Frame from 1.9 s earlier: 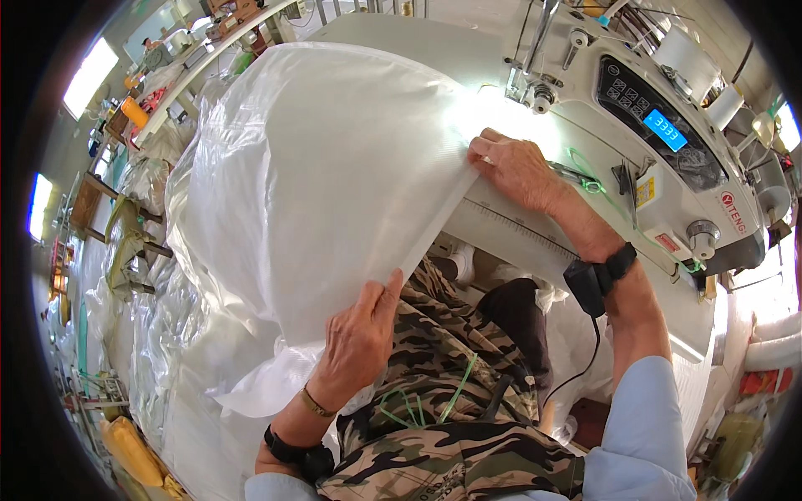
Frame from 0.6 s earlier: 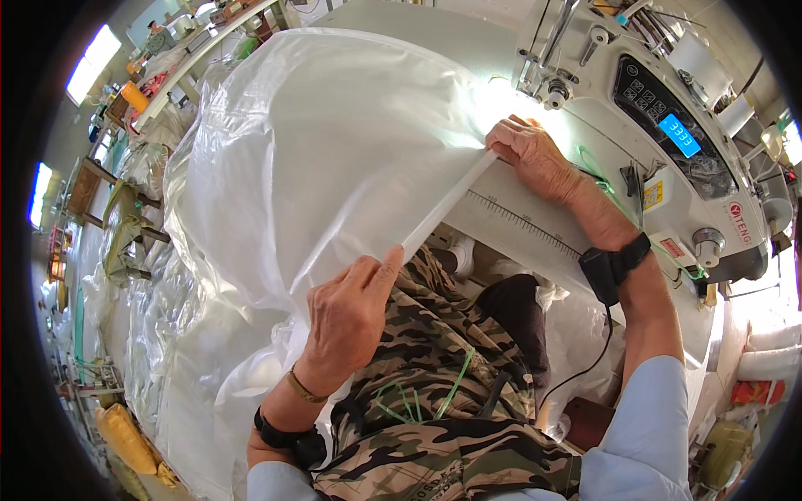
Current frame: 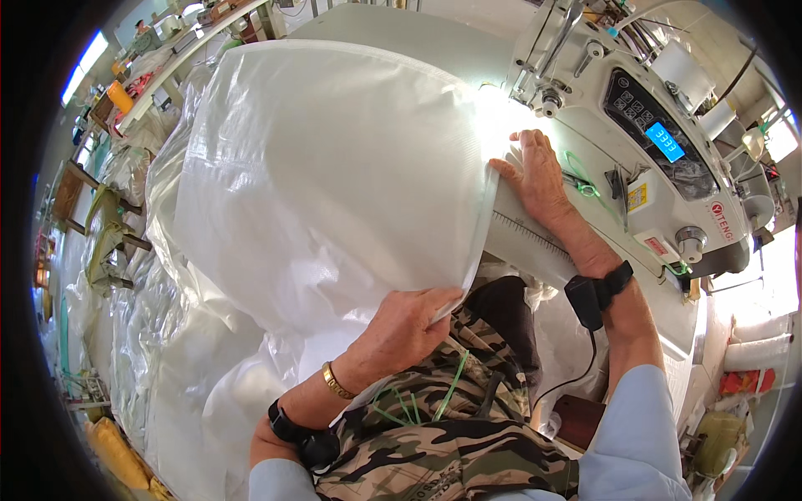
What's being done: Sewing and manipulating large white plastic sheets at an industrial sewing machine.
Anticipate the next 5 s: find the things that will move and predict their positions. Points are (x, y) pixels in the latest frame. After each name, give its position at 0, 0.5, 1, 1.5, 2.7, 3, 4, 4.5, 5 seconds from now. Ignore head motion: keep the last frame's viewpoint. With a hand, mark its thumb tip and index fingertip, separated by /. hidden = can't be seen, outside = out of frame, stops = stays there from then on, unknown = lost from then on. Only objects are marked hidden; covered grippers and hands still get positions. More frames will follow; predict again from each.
large white plastic sheet: (345, 188) (344, 184) (336, 187) (343, 186) (333, 153) (341, 162) (328, 230) (345, 229) (390, 246)
left hand: (446, 317)/(460, 292) (428, 311)/(441, 289) (435, 300)/(444, 280) (437, 282)/(448, 263) (474, 153)/(469, 151) (455, 183)/(453, 145) (383, 162)/(381, 128) (379, 162)/(380, 129) (383, 191)/(381, 154)
right hand: (496, 161)/(515, 141) (488, 165)/(504, 148) (487, 162)/(502, 158) (487, 154)/(500, 150) (487, 167)/(488, 154) (491, 163)/(499, 148) (378, 336)/(367, 317) (398, 346)/(395, 336) (502, 384)/(501, 377)

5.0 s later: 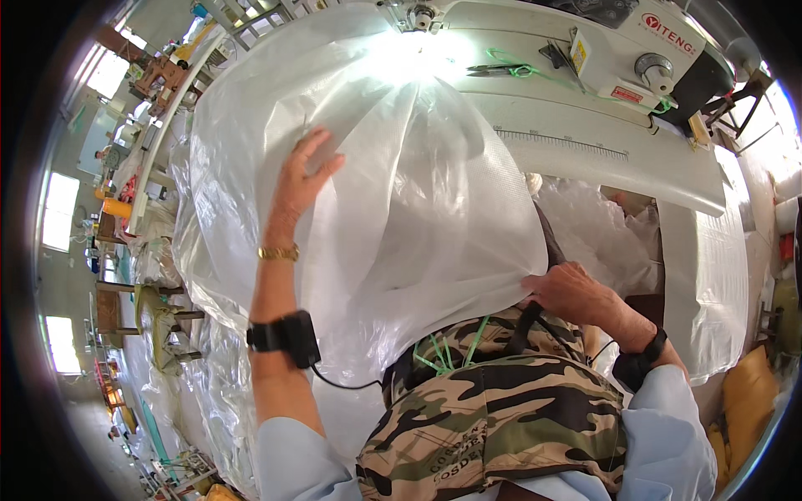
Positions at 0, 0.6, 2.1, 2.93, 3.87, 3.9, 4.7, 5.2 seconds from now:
large white plastic sheet: (363, 200) (346, 217) (359, 231) (348, 194) (322, 207) (322, 205) (311, 149) (306, 196)
left hand: (339, 159)/(327, 132) (326, 243)/(321, 247) (386, 275)/(392, 285) (365, 259)/(362, 261) (395, 259)/(397, 267) (391, 261)/(393, 267) (322, 243)/(318, 239) (381, 277)/(381, 276)
right hand: (533, 295)/(529, 289) (408, 216)/(416, 213) (389, 354)/(398, 341) (382, 285)/(374, 280) (402, 330)/(411, 320) (399, 335)/(407, 324) (268, 270)/(253, 260) (401, 172)/(404, 163)

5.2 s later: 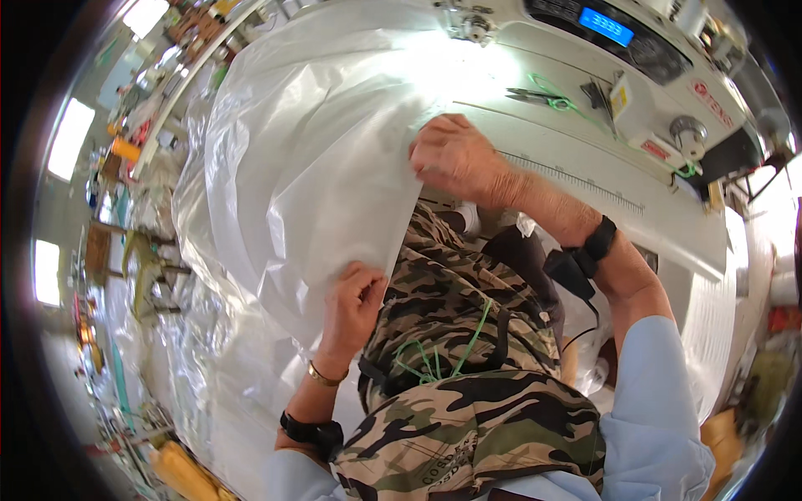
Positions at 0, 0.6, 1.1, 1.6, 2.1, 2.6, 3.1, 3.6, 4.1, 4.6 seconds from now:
large white plastic sheet: (320, 188) (315, 195) (315, 199) (323, 198) (324, 174) (319, 143) (315, 128) (316, 144) (317, 166) (363, 167)
left hand: (379, 281)/(379, 280) (385, 274)/(377, 253) (368, 267)/(367, 253) (384, 276)/(388, 258) (427, 270)/(423, 269) (417, 214)/(407, 218) (435, 125)/(427, 130) (442, 117)/(439, 93) (354, 138)/(354, 115) (356, 140)/(355, 116)
right hand: (420, 182)/(423, 174) (431, 178)/(424, 166) (428, 167)/(434, 148) (439, 132)/(451, 110) (441, 125)/(458, 95) (434, 145)/(453, 95) (442, 128)/(448, 95) (453, 117)/(461, 94) (419, 214)/(422, 214) (442, 282)/(446, 302)

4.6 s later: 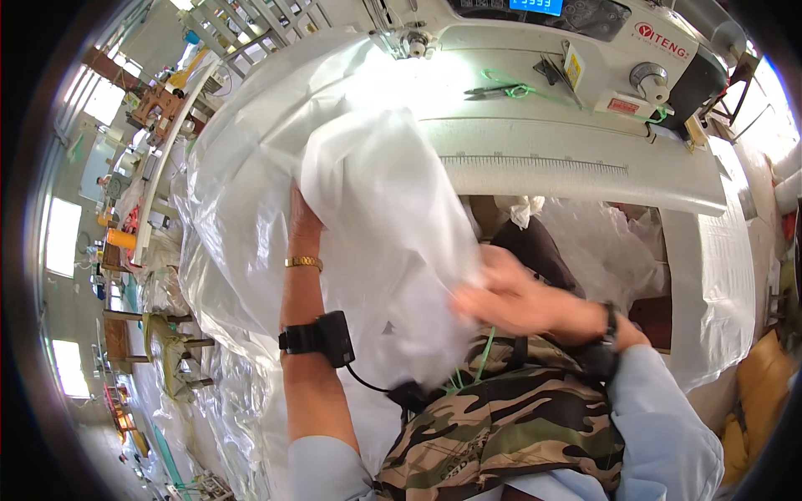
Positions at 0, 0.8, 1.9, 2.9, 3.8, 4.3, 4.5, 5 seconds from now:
large white plastic sheet: (345, 207) (356, 234) (345, 242) (346, 242) (330, 227) (336, 144) (304, 186) (302, 224)
left hand: (334, 181)/(327, 159) (315, 174)/(334, 155) (413, 202)/(411, 204) (412, 213)/(414, 229) (403, 210)/(404, 224) (378, 159)/(356, 166) (390, 223)/(378, 227) (391, 242)/(396, 246)
right hand: (443, 297)/(455, 314) (401, 275)/(405, 262) (460, 274)/(463, 295) (468, 269)/(484, 255) (408, 297)/(422, 292) (264, 271)/(255, 265) (306, 313)/(298, 306) (410, 218)/(406, 212)

